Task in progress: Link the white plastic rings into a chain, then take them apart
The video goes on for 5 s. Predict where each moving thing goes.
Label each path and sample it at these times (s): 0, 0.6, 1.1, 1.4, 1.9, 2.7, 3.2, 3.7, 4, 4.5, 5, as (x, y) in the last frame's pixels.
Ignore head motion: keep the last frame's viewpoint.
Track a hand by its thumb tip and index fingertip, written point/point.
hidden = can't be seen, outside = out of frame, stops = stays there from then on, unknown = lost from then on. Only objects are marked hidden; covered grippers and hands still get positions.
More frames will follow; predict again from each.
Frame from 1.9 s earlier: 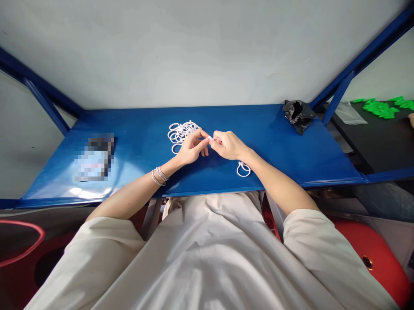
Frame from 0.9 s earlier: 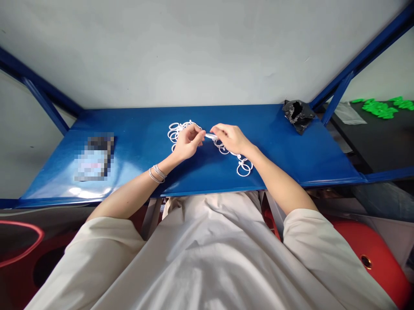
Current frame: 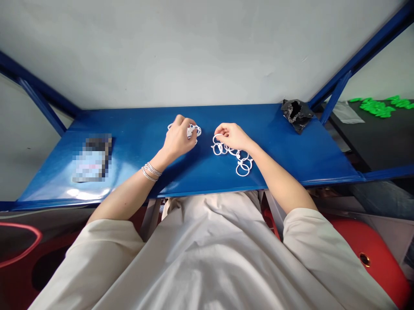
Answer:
chain of white plastic rings: (234, 155) (233, 155) (232, 155) (232, 156) (232, 157) (232, 160) (239, 165) (237, 162) (239, 163) (238, 161) (237, 159)
white plastic ring: (217, 139) (215, 137) (212, 142) (206, 138) (208, 139) (205, 142) (204, 139) (205, 139) (205, 144) (209, 137) (207, 139)
left hand: (197, 132)/(195, 127) (214, 150)/(212, 148) (213, 140)/(208, 141) (213, 136)/(207, 139) (212, 138)/(208, 143) (214, 141)/(208, 150) (211, 134)/(208, 142) (212, 139)/(205, 135) (215, 146)/(209, 135) (212, 141)/(206, 140) (215, 143)/(208, 141)
right hand: (216, 137)/(216, 136) (213, 136)/(214, 135) (214, 138)/(213, 136) (210, 143)/(209, 139) (206, 139)/(213, 145) (202, 139)/(213, 151) (203, 155)/(203, 143) (204, 152)/(213, 141) (203, 159)/(213, 144) (202, 151)/(213, 140) (204, 138)/(217, 138)

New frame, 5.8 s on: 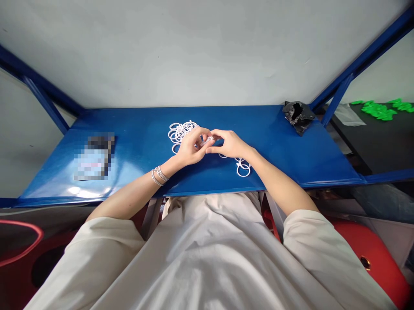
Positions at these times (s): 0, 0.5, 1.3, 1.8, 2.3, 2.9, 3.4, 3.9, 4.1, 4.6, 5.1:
chain of white plastic rings: (239, 162) (241, 166) (241, 167) (241, 167) (241, 168) (237, 159) (236, 159) (236, 156) (236, 158) (233, 156) (234, 159)
white plastic ring: (210, 139) (210, 141) (213, 142) (212, 141) (209, 141) (211, 135) (186, 130) hidden hidden hidden hidden
white plastic ring: hidden hidden hidden hidden hidden hidden (221, 149) (217, 141) (214, 140) (212, 135) (209, 141)
left hand: (213, 141)/(210, 138) (215, 143)/(207, 141) (214, 142)/(207, 148) (216, 143)/(208, 149) (215, 141)/(206, 148) (207, 131)/(199, 139) (185, 124)/(183, 129) (192, 126)/(190, 125) (214, 139)/(209, 136) (213, 137)/(207, 138) (215, 146)/(210, 142)
right hand: (204, 152)/(206, 142) (206, 150)/(211, 140) (213, 149)/(218, 148) (209, 143)/(221, 149) (209, 142)/(215, 152) (213, 130)/(214, 137) (218, 147)/(221, 147) (214, 139)/(218, 139) (212, 140)/(215, 140) (212, 136)/(216, 137) (206, 144)/(214, 149)

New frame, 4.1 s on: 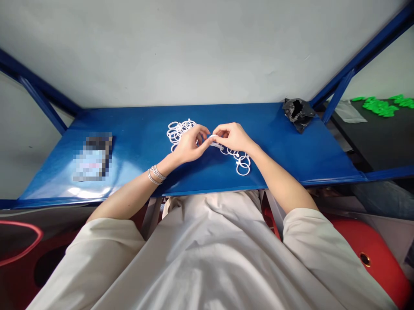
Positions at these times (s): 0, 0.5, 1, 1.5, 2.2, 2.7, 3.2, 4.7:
white plastic ring: (213, 139) (211, 134) (208, 140) (206, 144) (207, 135) (205, 133) (208, 141) (207, 135)
left hand: (213, 138)/(208, 135) (212, 136)/(206, 136) (214, 145)/(209, 141) (213, 151)/(201, 154) (210, 137)/(201, 145) (206, 132)/(196, 142) (211, 140)/(199, 147) (209, 136)/(208, 140)
right hand: (212, 139)/(214, 139) (211, 135)/(215, 135) (205, 143)/(213, 148) (202, 148)/(222, 150) (207, 131)/(210, 139) (205, 148)/(208, 144) (203, 139)/(213, 139) (210, 146)/(207, 135)

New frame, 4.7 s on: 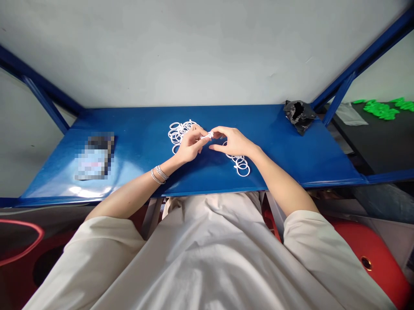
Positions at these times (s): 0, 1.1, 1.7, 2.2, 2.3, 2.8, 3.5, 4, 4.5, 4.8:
chain of white plastic rings: (237, 161) (241, 166) (241, 168) (241, 169) (240, 169) (238, 162) (236, 157) (233, 158) stops
white plastic ring: (208, 136) (214, 143) (210, 141) (210, 142) (210, 141) (210, 136) (186, 127) hidden hidden hidden
white plastic ring: hidden hidden hidden hidden hidden hidden (223, 139) (217, 145) (220, 141) (218, 136)
left hand: (210, 137)/(209, 140) (215, 139)/(209, 147) (215, 142)/(209, 150) (214, 140)/(207, 150) (215, 139)/(207, 149) (208, 132)/(201, 138) (185, 125)/(184, 127) (217, 149)/(213, 146) (213, 148)/(213, 145) (217, 140)/(211, 143)
right hand: (211, 147)/(209, 136) (209, 150)/(219, 149) (204, 137)/(214, 153) (204, 139)/(209, 152) (205, 137)/(209, 151) (213, 127)/(211, 139) (223, 136)/(226, 137) (214, 144)/(215, 143) (219, 150)/(217, 142) (216, 146)/(215, 136)

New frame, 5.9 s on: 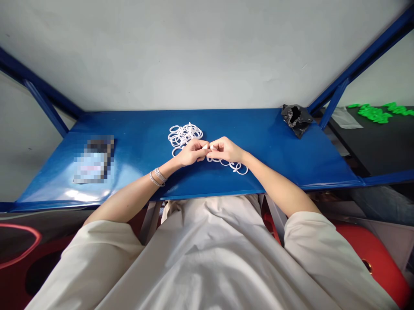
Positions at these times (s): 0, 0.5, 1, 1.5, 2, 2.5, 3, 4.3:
left hand: (215, 153)/(199, 156) (212, 144)/(198, 154) (210, 142)/(200, 152) (210, 144)/(200, 153) (211, 142)/(200, 154) (210, 138)/(202, 149) (209, 137)/(198, 148) (212, 142)/(201, 151)
right hand: (204, 158)/(221, 152) (203, 143)/(219, 153) (205, 138)/(215, 150) (207, 141)/(218, 150) (205, 139)/(216, 150) (207, 134)/(212, 146) (205, 156)/(206, 144) (210, 143)/(211, 136)

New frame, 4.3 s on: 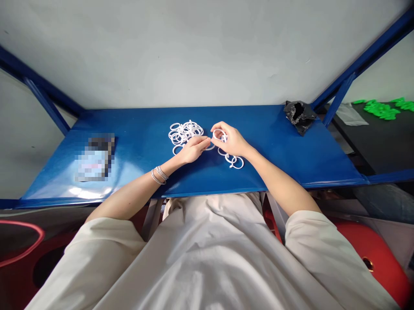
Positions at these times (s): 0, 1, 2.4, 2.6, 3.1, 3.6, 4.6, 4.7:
white plastic ring: (209, 144) (208, 139) (210, 142) (207, 139) (186, 129) hidden hidden hidden
left hand: (213, 139)/(202, 148) (210, 133)/(205, 142) (212, 141)/(206, 145) (211, 138)/(205, 143) (191, 126)/(186, 127) (199, 132)/(195, 129) (211, 144)/(205, 151) (210, 144)/(201, 152)
right hand: (211, 140)/(212, 133) (206, 138)/(211, 142) (208, 140)/(217, 150) (206, 138)/(212, 146) (214, 145)/(215, 142) (212, 139)/(213, 139) (205, 153)/(216, 150) (203, 154)/(216, 151)

